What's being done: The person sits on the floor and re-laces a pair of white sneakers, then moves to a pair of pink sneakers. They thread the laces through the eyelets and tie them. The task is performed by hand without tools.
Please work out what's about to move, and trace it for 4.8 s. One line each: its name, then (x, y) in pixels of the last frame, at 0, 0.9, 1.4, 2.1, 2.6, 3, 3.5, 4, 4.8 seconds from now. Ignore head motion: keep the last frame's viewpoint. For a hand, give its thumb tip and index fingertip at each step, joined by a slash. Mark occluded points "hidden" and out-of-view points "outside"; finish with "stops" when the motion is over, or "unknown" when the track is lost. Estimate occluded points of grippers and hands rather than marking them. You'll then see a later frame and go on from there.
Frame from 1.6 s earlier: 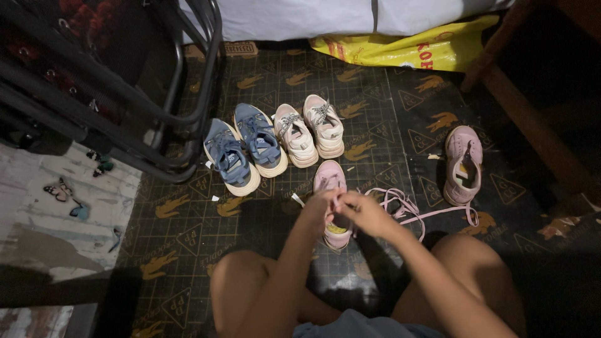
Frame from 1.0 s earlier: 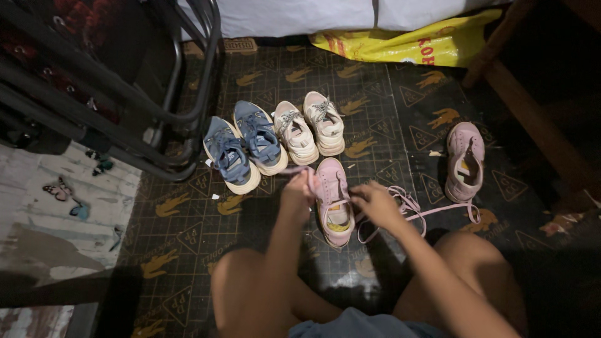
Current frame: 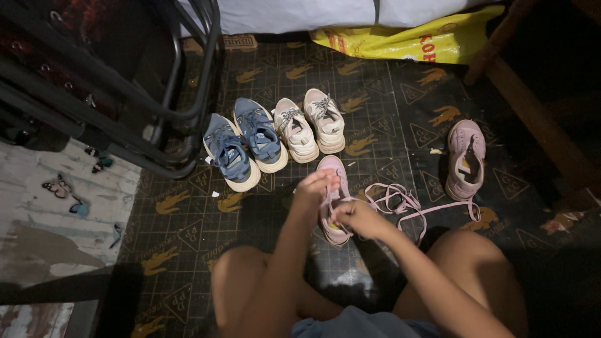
pink shoelace: (332, 197) (337, 198) (344, 201) (331, 192) (287, 169) (268, 181) (297, 199) (303, 187) (293, 179)
left hand: (329, 180)/(333, 173) (336, 185)/(341, 183) (314, 173)/(319, 172) (326, 178)/(327, 181) (224, 143)/(226, 146) (237, 152)/(240, 152) (281, 179)/(280, 185) (299, 180)/(302, 182) (313, 181)/(317, 183)
right hand: (334, 219)/(333, 225) (339, 176)/(335, 173) (359, 208)/(358, 191) (336, 176)/(338, 175) (363, 182)/(365, 181) (293, 171)/(288, 176) (339, 182)/(337, 172) (334, 184)/(336, 179) (320, 179)/(319, 179)

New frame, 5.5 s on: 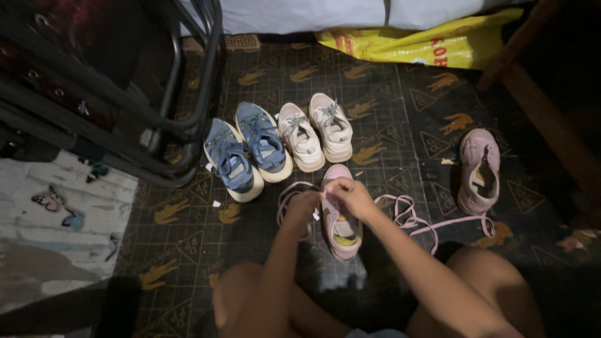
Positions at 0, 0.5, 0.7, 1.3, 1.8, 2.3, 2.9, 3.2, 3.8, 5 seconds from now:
pink sneaker with gold swoosh: (341, 213) (339, 215) (338, 214) (340, 223) (342, 228) (343, 228) (343, 228) (343, 228) (345, 228) (352, 229)
pink shoelace: (294, 192) (290, 198) stops
left hand: (319, 197)/(321, 199) (318, 197)/(320, 199) (318, 198)/(321, 199) (321, 200)/(321, 204) (326, 199)/(325, 202) (327, 199)/(324, 202) (328, 197)/(326, 198) (328, 197)/(326, 194) (329, 196)/(329, 191) (337, 196)/(336, 195)
right hand: (331, 189)/(329, 192) (333, 192)/(336, 186) (329, 191)/(332, 187) (332, 199)/(328, 192) (336, 206)/(334, 196) (337, 206)/(335, 196) (337, 206)/(334, 196) (335, 206)/(333, 198) (335, 205)/(334, 197) (343, 202)/(339, 203)

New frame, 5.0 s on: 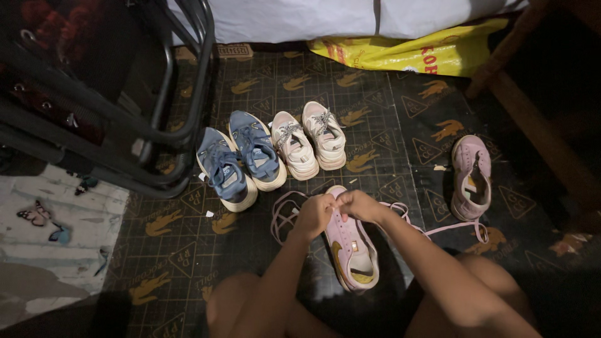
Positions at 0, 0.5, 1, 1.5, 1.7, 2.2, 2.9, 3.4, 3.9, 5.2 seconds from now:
pink shoelace: (284, 212) (284, 213) (285, 213) (286, 213) (287, 213) (290, 216) (299, 209) stops
left hand: (333, 206)/(333, 206) (335, 206)/(335, 205) (333, 206)/(335, 205) (329, 209)/(329, 205) (339, 205)/(339, 199) (339, 195)/(339, 195) (356, 177)/(356, 176) (345, 203)/(346, 203) (345, 200)/(345, 202) (346, 195)/(347, 197)
right hand: (340, 211)/(335, 212) (340, 212)/(341, 214) (338, 210)/(345, 211) (353, 198)/(354, 199) (349, 200)/(351, 202) (347, 213)/(359, 205) (351, 204)/(359, 199) (356, 203)/(355, 198) (356, 203)/(350, 203) (356, 202)/(353, 195)

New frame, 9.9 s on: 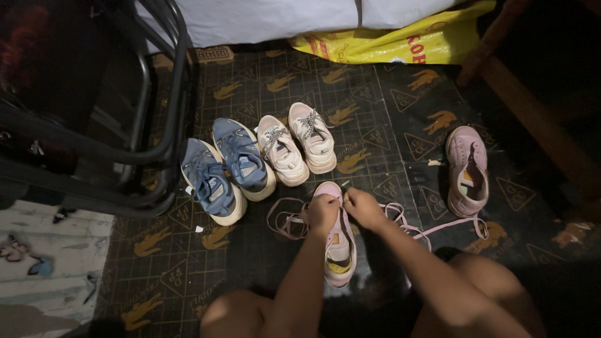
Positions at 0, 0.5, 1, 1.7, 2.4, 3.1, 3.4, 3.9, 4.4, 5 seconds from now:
pink shoelace: (287, 219) (288, 218) (287, 219) (287, 219) (289, 218) (288, 220) (345, 198) (343, 200) (346, 198) (348, 199)
left hand: (337, 201)/(336, 203) (337, 203)/(338, 203) (335, 205)/(336, 205) (336, 202)/(336, 201) (337, 199)/(337, 199) (332, 229)/(323, 215) (329, 226)/(322, 214) (333, 227)/(323, 213) (332, 227)/(323, 214) (330, 223)/(319, 213)
right hand: (346, 202)/(348, 201) (345, 202)/(343, 199) (342, 203)/(344, 200) (344, 200)/(345, 199) (362, 196)/(364, 197) (356, 192)/(352, 193) (413, 177)/(411, 179) (345, 203)/(346, 210) (372, 190)/(368, 190) (417, 170)/(412, 173)

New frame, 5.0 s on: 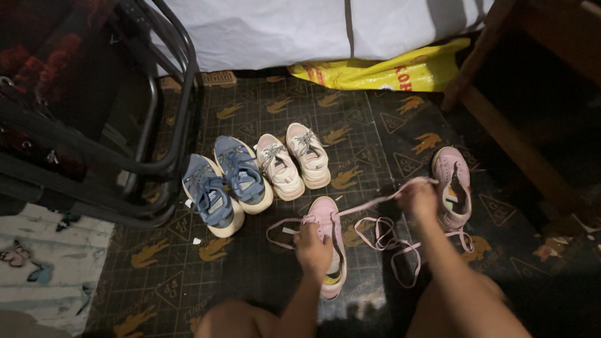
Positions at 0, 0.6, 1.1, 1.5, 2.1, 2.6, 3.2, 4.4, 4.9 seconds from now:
pink shoelace: (345, 212) (341, 214) (333, 213) (323, 215) (317, 205) (326, 194) (319, 194) (318, 207) (316, 206)
left hand: (327, 233)/(317, 224) (310, 221)/(307, 221) (267, 183)/(270, 180) (268, 185)/(267, 177) (321, 188)/(320, 181) (264, 196)/(267, 193) (270, 212)/(274, 207) (311, 199)/(318, 190) (296, 186)/(304, 183)
right hand: (410, 185)/(406, 187) (353, 213)/(350, 209) (408, 175)/(404, 171) (410, 169)/(405, 162) (329, 190)/(324, 193) (371, 181)/(367, 179) (355, 183)/(350, 187) (326, 219)/(322, 185) (331, 233)/(326, 204)

